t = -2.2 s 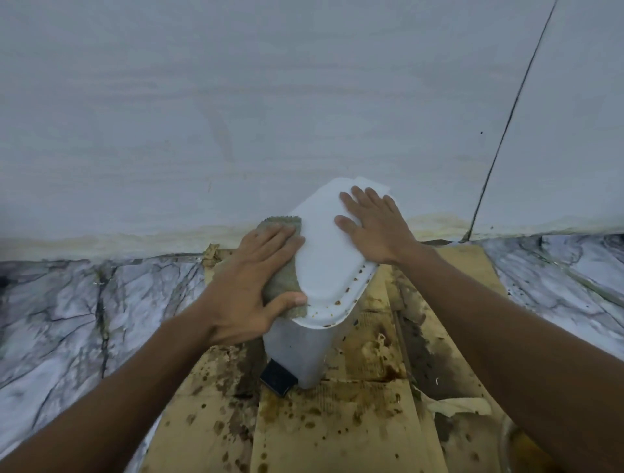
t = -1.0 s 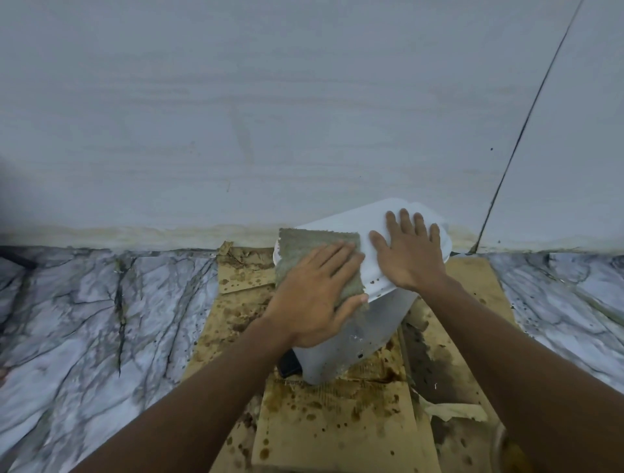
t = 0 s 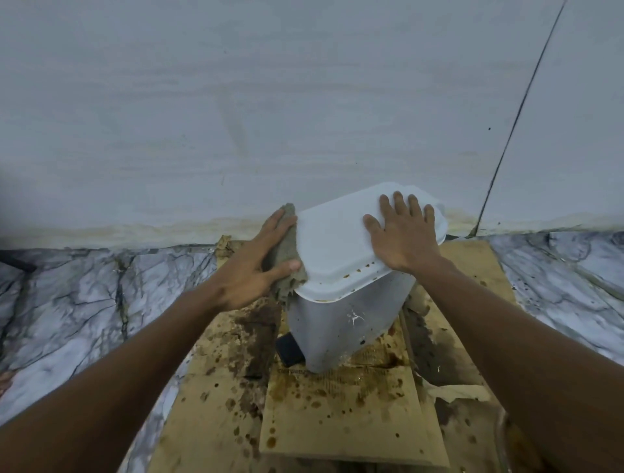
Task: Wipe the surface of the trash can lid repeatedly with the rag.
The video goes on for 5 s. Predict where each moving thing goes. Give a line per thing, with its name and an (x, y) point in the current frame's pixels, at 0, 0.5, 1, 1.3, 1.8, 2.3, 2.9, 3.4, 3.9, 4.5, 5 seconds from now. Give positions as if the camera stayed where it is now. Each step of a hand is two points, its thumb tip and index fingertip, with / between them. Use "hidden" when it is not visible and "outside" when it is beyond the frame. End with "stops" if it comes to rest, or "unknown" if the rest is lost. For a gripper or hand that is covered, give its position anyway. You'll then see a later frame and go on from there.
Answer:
grey-green rag: (284, 254) (308, 251) (301, 249) (302, 256) (308, 255) (300, 251) (303, 254) (294, 253) (295, 254) (298, 254) (293, 256)
left hand: (300, 258)/(293, 213) (350, 279)/(345, 223) (340, 281)/(329, 221) (339, 299)/(334, 233) (344, 299)/(343, 233) (341, 292)/(333, 226) (321, 277)/(325, 229) (308, 275)/(310, 225) (313, 280)/(309, 226) (324, 269)/(328, 232) (311, 271)/(315, 230)
right hand: (370, 214)/(384, 194) (369, 215)/(385, 194) (368, 215)/(385, 196) (369, 215)/(384, 195) (370, 216)/(385, 196) (370, 216)/(386, 196) (370, 216)/(385, 197) (365, 215)/(382, 195) (370, 216)/(386, 197) (360, 206)/(366, 184) (383, 232)/(401, 205)

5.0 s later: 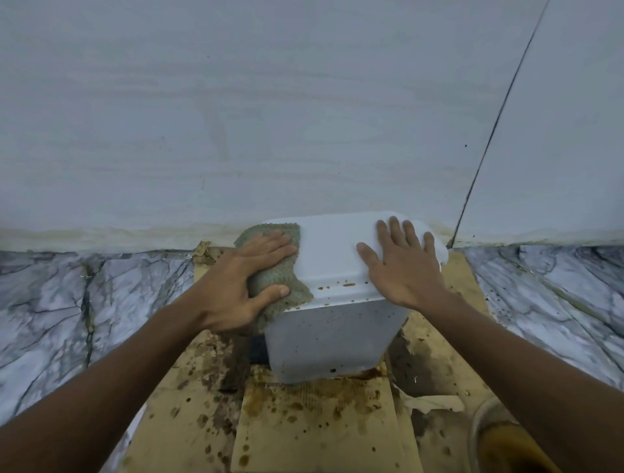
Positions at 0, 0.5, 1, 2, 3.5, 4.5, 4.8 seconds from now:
grey pedal trash can with white lid: (335, 293) (343, 295) (347, 297) (345, 300) stops
grey-green rag: (272, 267) (292, 254) (294, 259) (334, 265) (320, 262) (295, 257) (287, 264)
left hand: (289, 283)/(295, 241) (319, 271)/(310, 226) (320, 279)/(310, 232) (372, 282)/(365, 236) (355, 280)/(349, 237) (328, 277)/(322, 229) (309, 296)/(314, 240)
right hand: (363, 244)/(381, 218) (371, 249)/(389, 226) (398, 253)/(385, 228) (407, 255)/(390, 231) (402, 254)/(387, 230) stops

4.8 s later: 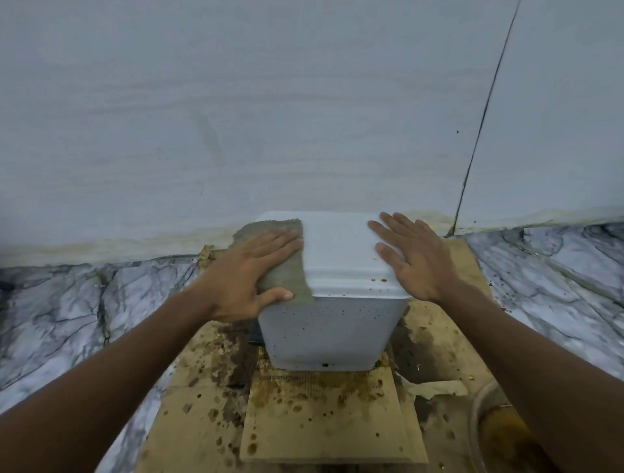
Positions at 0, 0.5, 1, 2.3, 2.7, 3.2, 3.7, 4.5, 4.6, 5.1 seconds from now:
grey-green rag: (273, 259) (332, 258) (282, 261) (316, 256) (262, 257) (281, 252) (312, 259) (269, 251) (276, 252) (315, 254)
left hand: (294, 289)/(299, 235) (371, 287)/(361, 237) (312, 293)/(307, 241) (349, 267)/(345, 229) (268, 269)/(284, 233) (319, 266)/(305, 224) (348, 270)/(335, 232) (293, 267)/(286, 220) (313, 268)/(304, 219) (352, 274)/(347, 226)

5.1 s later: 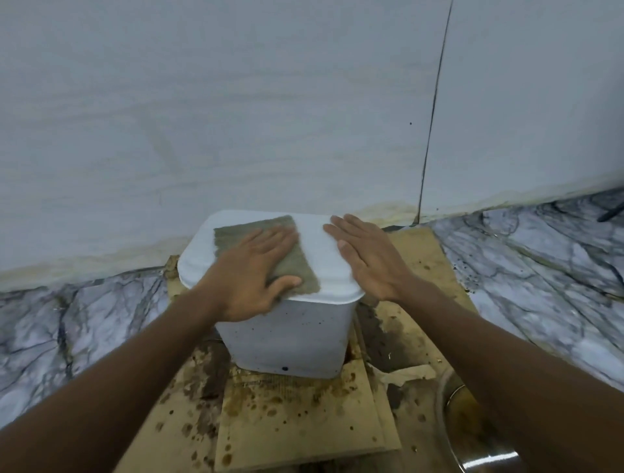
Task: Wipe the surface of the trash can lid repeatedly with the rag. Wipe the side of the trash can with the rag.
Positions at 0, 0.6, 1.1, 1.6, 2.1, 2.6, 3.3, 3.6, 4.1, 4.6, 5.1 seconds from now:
grey pedal trash can with white lid: (285, 292) (285, 293) (283, 291) (284, 293) (285, 291) (277, 294) (279, 294) (270, 297) (281, 275) (288, 265) (288, 260)
grey-green rag: (263, 257) (278, 261) (273, 261) (239, 258) (233, 257) (253, 264) (246, 260) (218, 263) (231, 228) (242, 217) (250, 236)
left hand: (300, 275)/(296, 227) (317, 277)/(308, 227) (315, 274)/(300, 230) (282, 274)/(269, 229) (274, 281)/(263, 232) (294, 280)/(281, 236) (286, 269)/(271, 225) (259, 267)/(243, 225) (265, 227)/(248, 208) (274, 233)/(255, 203) (271, 234)/(239, 212)
right hand: (343, 240)/(329, 225) (341, 242)/(327, 226) (337, 243)/(324, 226) (338, 242)/(323, 224) (338, 235)/(324, 221) (339, 224)/(318, 225) (335, 242)/(321, 225) (280, 295)/(287, 242) (300, 243)/(305, 205) (308, 211)/(314, 186) (307, 206)/(314, 185)

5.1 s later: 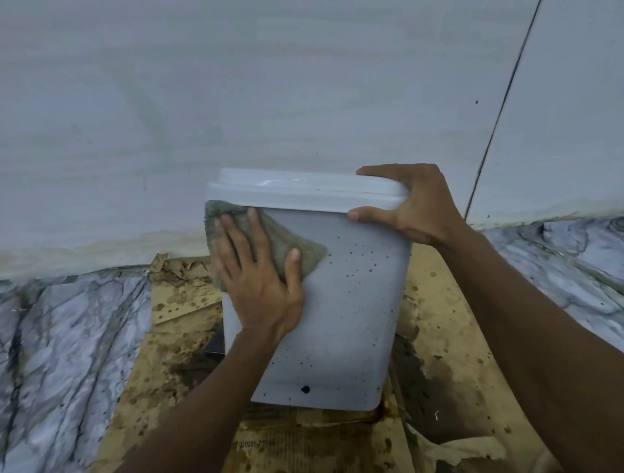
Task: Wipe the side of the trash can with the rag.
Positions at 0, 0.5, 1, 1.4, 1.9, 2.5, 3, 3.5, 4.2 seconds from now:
grey-green rag: (258, 246) (293, 259) (355, 260) (352, 348) (350, 366) (309, 372) (309, 347) (272, 284) (273, 286)
left hand: (290, 244)/(245, 209) (333, 273)/(292, 222) (403, 286)/(397, 237) (370, 387)/(393, 348) (363, 406)/(385, 369) (326, 406)/(345, 368) (340, 380)/(348, 333) (310, 306)/(296, 256) (308, 284)/(267, 254)
right hand: (352, 207)/(359, 174) (363, 197)/(366, 174) (358, 200)/(365, 176) (358, 202)/(366, 178) (358, 209)/(368, 179) (357, 206)/(368, 180) (358, 205)/(368, 178) stops

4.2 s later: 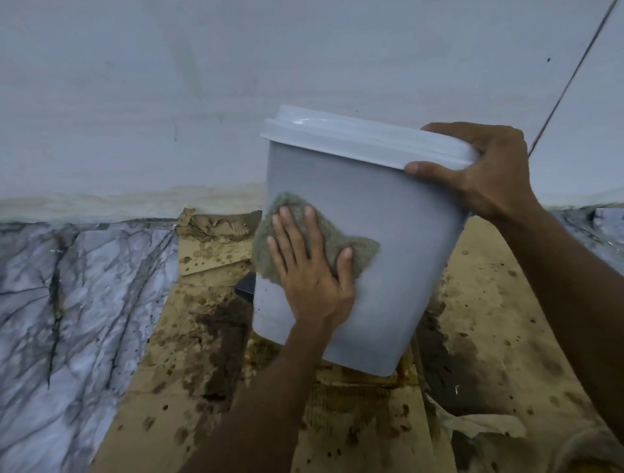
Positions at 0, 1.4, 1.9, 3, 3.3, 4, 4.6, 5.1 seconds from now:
grey pedal trash can with white lid: (356, 239) (355, 238) (358, 235) (356, 236) (361, 236) (360, 236) (355, 253) (347, 280)
grey-green rag: (307, 244) (291, 323) (388, 237) (331, 198) (396, 232) (395, 284) (287, 202) (271, 145)
left hand: (344, 245)/(304, 210) (312, 302)/(265, 296) (435, 266)/(428, 211) (378, 186)/(325, 156) (437, 259)/(441, 207) (408, 320)/(436, 284) (297, 183)/(255, 167) (287, 100)/(314, 122)
right hand: (415, 154)/(427, 130) (413, 152)/(425, 129) (419, 154)/(432, 130) (418, 148)/(428, 131) (424, 147)/(431, 134) (421, 151)/(431, 132) (419, 187)/(433, 147) (401, 264)/(424, 192)

